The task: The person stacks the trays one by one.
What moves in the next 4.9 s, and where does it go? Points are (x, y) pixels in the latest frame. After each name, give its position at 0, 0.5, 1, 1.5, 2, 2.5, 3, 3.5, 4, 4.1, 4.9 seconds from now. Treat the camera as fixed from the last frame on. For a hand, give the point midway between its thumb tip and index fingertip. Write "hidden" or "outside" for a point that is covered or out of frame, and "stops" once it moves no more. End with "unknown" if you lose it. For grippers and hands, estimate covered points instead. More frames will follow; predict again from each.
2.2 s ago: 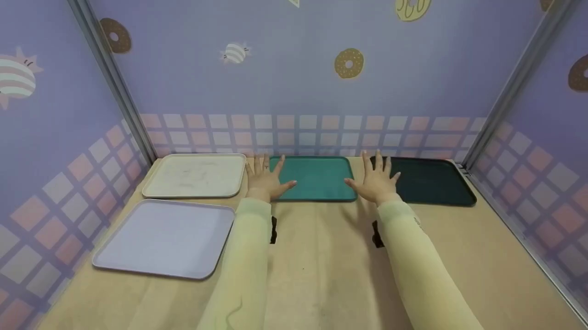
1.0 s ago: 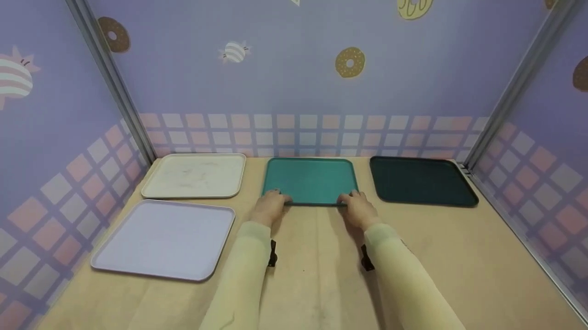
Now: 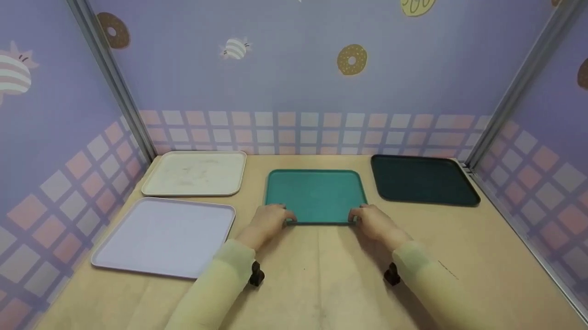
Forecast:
teal tray: (316, 195) (317, 203) (317, 203) (320, 210) (329, 227) (332, 234) stops
left hand: (287, 216) (289, 223) (261, 193) (264, 206) (269, 221) (271, 232) (271, 234) (272, 229) (271, 229) (269, 228) (163, 210)
right hand: (351, 218) (354, 219) (371, 197) (374, 209) (384, 228) (390, 233) (389, 234) (390, 234) (389, 234) (388, 233) (351, 218)

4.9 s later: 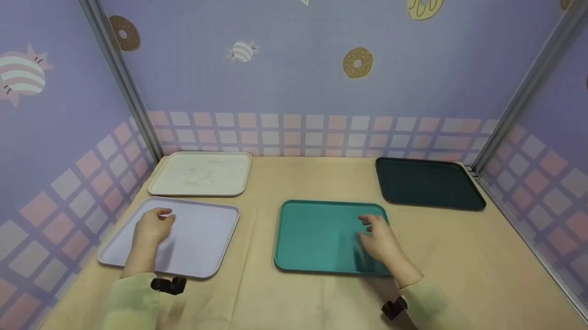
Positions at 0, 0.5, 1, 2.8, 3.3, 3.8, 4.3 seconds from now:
lavender tray: (174, 236) (174, 236) (173, 235) (194, 233) (211, 228) (236, 222) (269, 219)
left hand: (170, 209) (116, 218) (118, 226) (136, 228) (152, 221) (177, 214) (209, 210)
right hand: (355, 221) (272, 235) (237, 240) (253, 219) (271, 214) (295, 209) (326, 208)

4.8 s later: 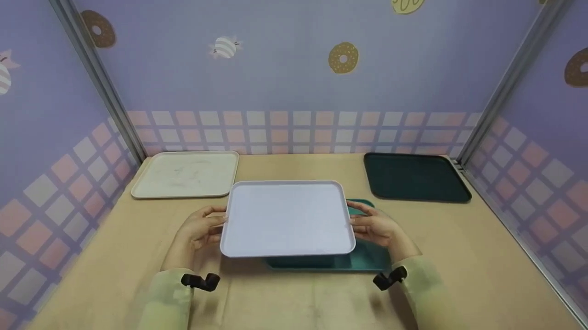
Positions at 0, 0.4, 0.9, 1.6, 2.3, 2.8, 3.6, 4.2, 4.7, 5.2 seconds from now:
lavender tray: (288, 217) (308, 218) (325, 225) (326, 231) stops
left hand: (227, 210) (247, 210) (263, 215) (267, 222) stops
right hand: (344, 208) (363, 211) (377, 217) (378, 224) (379, 227) (379, 227) (379, 228) (381, 219) (396, 196) (397, 193)

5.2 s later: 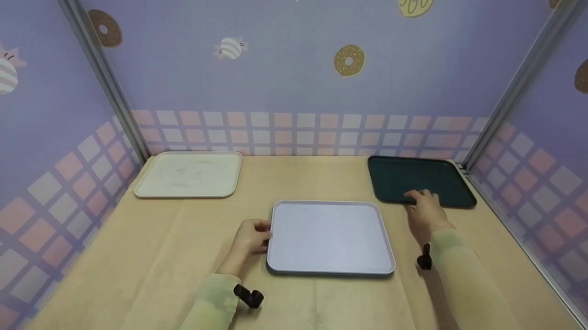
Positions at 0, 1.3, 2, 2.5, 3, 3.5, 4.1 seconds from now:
dark green tray: (420, 182) (432, 202) (446, 223) (453, 235) stops
left hand: (268, 226) (268, 226) (268, 226) (268, 226) (268, 226) (272, 225) (346, 225)
right hand: (401, 197) (424, 226) (442, 254) (448, 268) (450, 269) (454, 258) (492, 229)

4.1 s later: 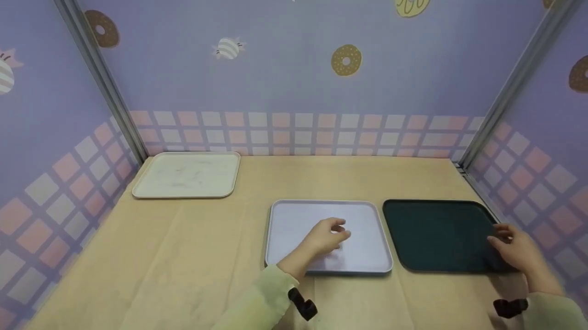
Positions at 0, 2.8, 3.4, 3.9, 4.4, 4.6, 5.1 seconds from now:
dark green tray: (450, 235) (445, 239) (418, 225) (394, 217) (370, 215) (361, 216) (337, 217)
left hand: (344, 224) (389, 218) (357, 205) (328, 202) (304, 205) (294, 206) (273, 208)

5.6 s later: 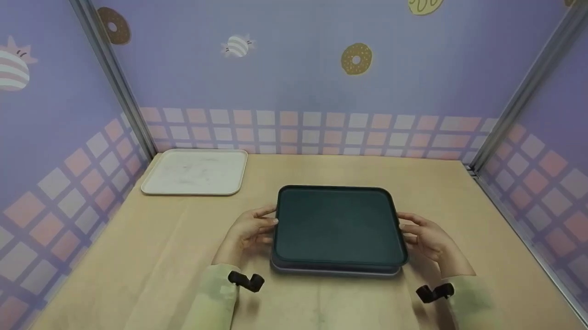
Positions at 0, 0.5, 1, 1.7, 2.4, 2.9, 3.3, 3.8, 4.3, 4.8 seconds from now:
left hand: (275, 210) (274, 217) (273, 219) (274, 220) (274, 220) (272, 219) (248, 208) (216, 194) (215, 191) (217, 196)
right hand: (393, 215) (389, 220) (386, 223) stops

